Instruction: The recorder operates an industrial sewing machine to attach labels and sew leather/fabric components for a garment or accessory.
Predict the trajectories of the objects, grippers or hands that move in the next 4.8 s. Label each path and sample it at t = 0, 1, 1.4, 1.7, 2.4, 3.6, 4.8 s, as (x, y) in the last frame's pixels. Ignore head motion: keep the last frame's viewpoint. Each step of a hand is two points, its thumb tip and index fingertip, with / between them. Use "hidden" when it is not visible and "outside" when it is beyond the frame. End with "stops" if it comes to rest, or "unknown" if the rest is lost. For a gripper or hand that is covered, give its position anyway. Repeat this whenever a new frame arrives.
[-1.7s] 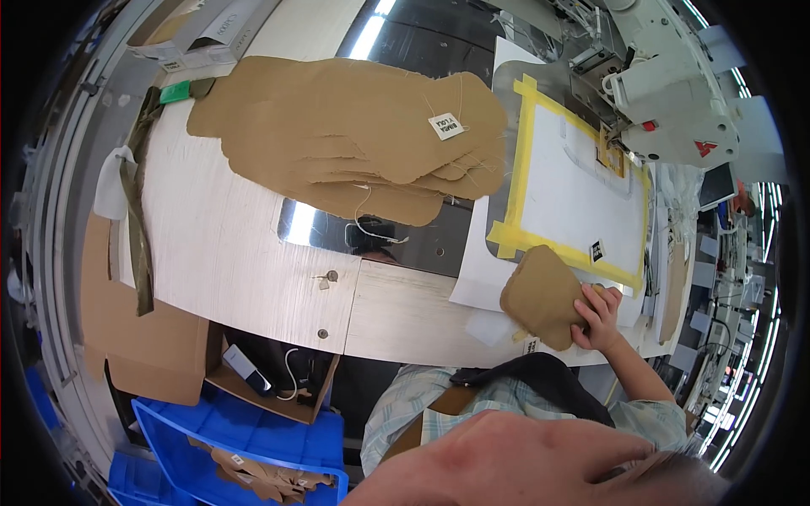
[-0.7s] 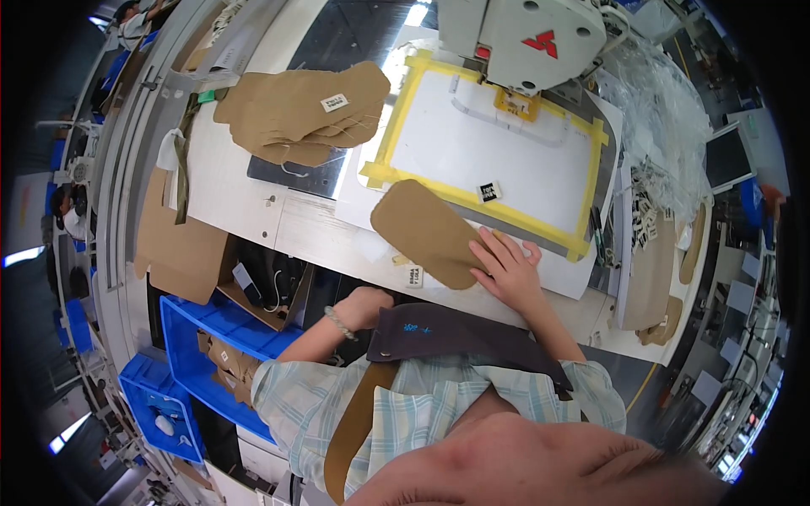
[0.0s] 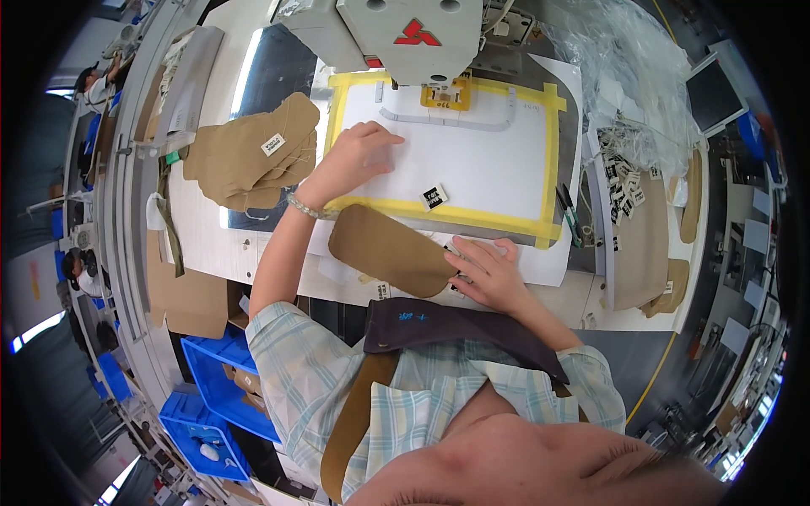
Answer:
left hand: (384, 171)/(399, 145) (427, 162)/(411, 158) (432, 146)/(425, 141) (428, 142)/(435, 134) (423, 149)/(446, 119) stops
right hand: (455, 278)/(448, 256) (438, 166)/(438, 139) (443, 149)/(443, 138) (472, 129)/(467, 124) (464, 146)/(455, 125) (466, 144)/(457, 124) (470, 141)/(458, 122)

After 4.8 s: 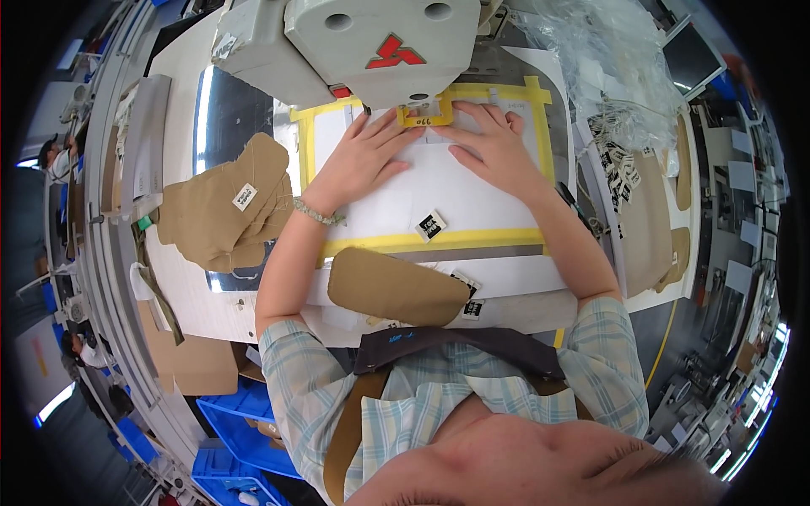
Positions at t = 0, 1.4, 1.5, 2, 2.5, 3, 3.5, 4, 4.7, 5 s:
stack of tan fabric pieces: (397, 287) (397, 287) (397, 287) (399, 289) (378, 284) (502, 185) (498, 189) stops
small black and white label: (430, 226) (430, 226) (430, 226) (430, 226) (430, 226) (430, 226) (430, 226) (422, 227) (410, 250) (413, 250)
left hand: (404, 165)/(420, 127) (368, 172)/(377, 136) (360, 194)/(367, 157) (368, 269)/(366, 250) (349, 278)/(339, 264) (461, 167)/(460, 135) (455, 184)/(451, 145) (413, 230)/(428, 180) (398, 229)/(404, 204) (438, 179)/(442, 159)
right hand: (455, 151)/(439, 134) (470, 154)/(454, 133) (478, 167)/(465, 144) (438, 282)/(423, 236) (422, 285)/(417, 263) (539, 179)/(536, 145) (540, 195)/(547, 142) (558, 215)/(566, 171) (557, 222)/(557, 187) (553, 202)/(554, 171)

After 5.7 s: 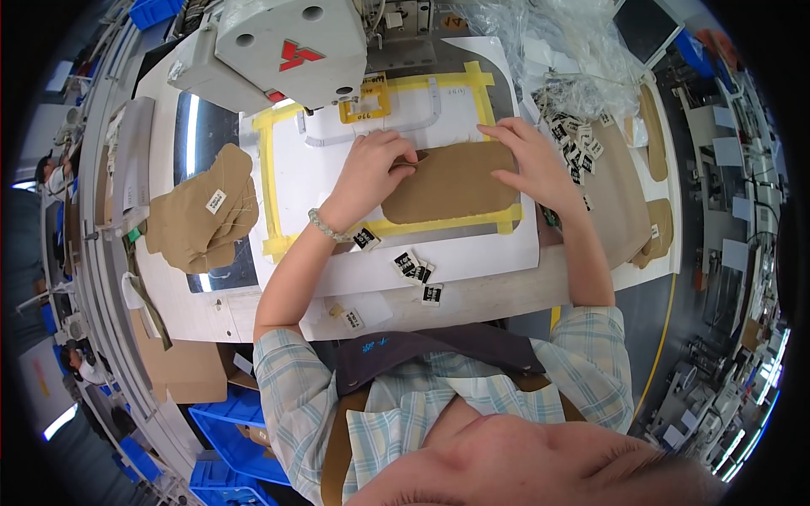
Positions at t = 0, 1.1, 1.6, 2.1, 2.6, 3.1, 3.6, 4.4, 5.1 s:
single tan fabric piece: hidden (446, 175) (394, 165) (374, 107) (376, 109) stops
left hand: (404, 162)/(405, 155) (400, 175)/(402, 150) (346, 189)/(354, 165) (315, 125)/(316, 116) (320, 122)/(314, 122) (323, 126)/(313, 127) (323, 128)/(313, 129) (324, 129)/(314, 133) (330, 166)/(322, 137)
right hand: (495, 171)/(485, 133) (501, 176)/(505, 156) (455, 145)/(445, 119) (425, 93)/(413, 87) (427, 85)/(418, 77) (428, 91)/(418, 83) (425, 96)/(419, 89) (431, 143)/(427, 120) (434, 150)/(430, 121)

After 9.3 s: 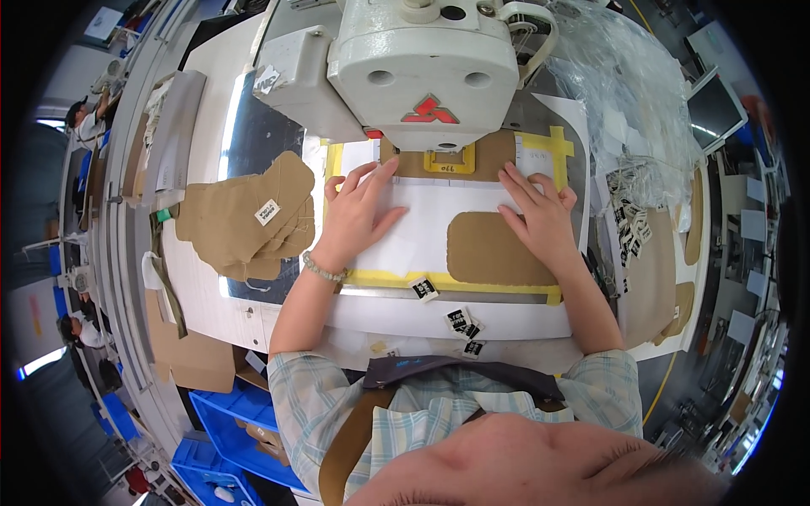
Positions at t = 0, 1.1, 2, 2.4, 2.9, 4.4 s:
small black and white label: (425, 290) (425, 287) (443, 213) (449, 155) (449, 156) (437, 153)
left hand: (402, 209)/(393, 159) (409, 279)/(420, 261) (419, 228)/(429, 222) (435, 191)/(440, 168) (440, 196)/(443, 157) (424, 179)/(410, 139)
right hand: (504, 209)/(505, 176) (505, 204)/(506, 174) (444, 205)/(444, 199) (451, 147)/(451, 142) (455, 153)/(453, 149) (464, 171)/(444, 157)

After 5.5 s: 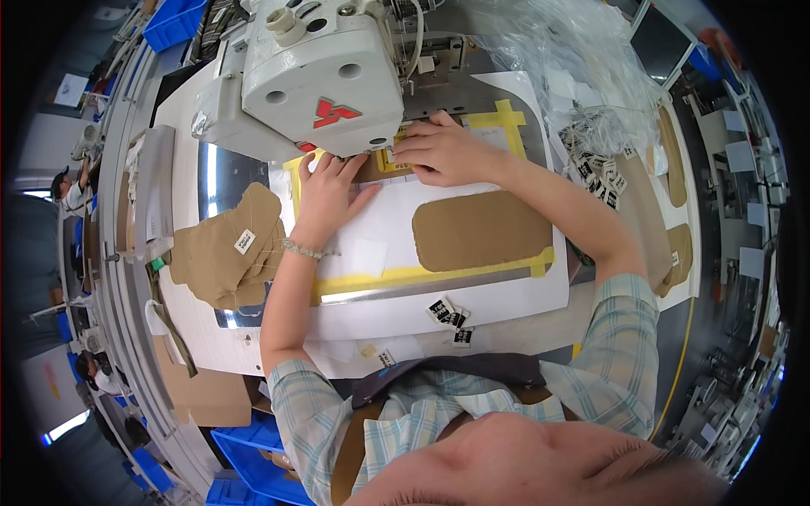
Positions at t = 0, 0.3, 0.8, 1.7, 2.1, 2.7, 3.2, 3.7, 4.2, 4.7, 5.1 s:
single tan fabric piece: (396, 154) (400, 151) (390, 140) (386, 147) (388, 148) (388, 148) (385, 147) (379, 140) (379, 144) (396, 143) (403, 154)
small black and white label: (383, 152) (383, 152) (383, 152) (383, 152) (383, 152) (383, 152) (383, 152) (383, 152) (383, 152) (397, 151) (406, 167)
left hand: (374, 184)/(362, 153) (371, 185)/(362, 152) (358, 178)/(349, 151) (370, 185)/(378, 163) (374, 187)/(383, 166) (374, 187)/(384, 162) (371, 180)/(382, 157) (368, 173)/(376, 152) (335, 178)/(329, 154) (356, 169)/(341, 162) (362, 174)/(348, 151)
right hand: (415, 165)/(403, 159) (417, 168)/(401, 159) (415, 156)/(395, 146) (416, 180)/(404, 169) (418, 179)/(405, 166) (417, 181)/(406, 169) (418, 167)/(417, 159) (418, 147)/(429, 146) (427, 151)/(429, 149) (455, 144)/(454, 144) (464, 153)/(468, 154)

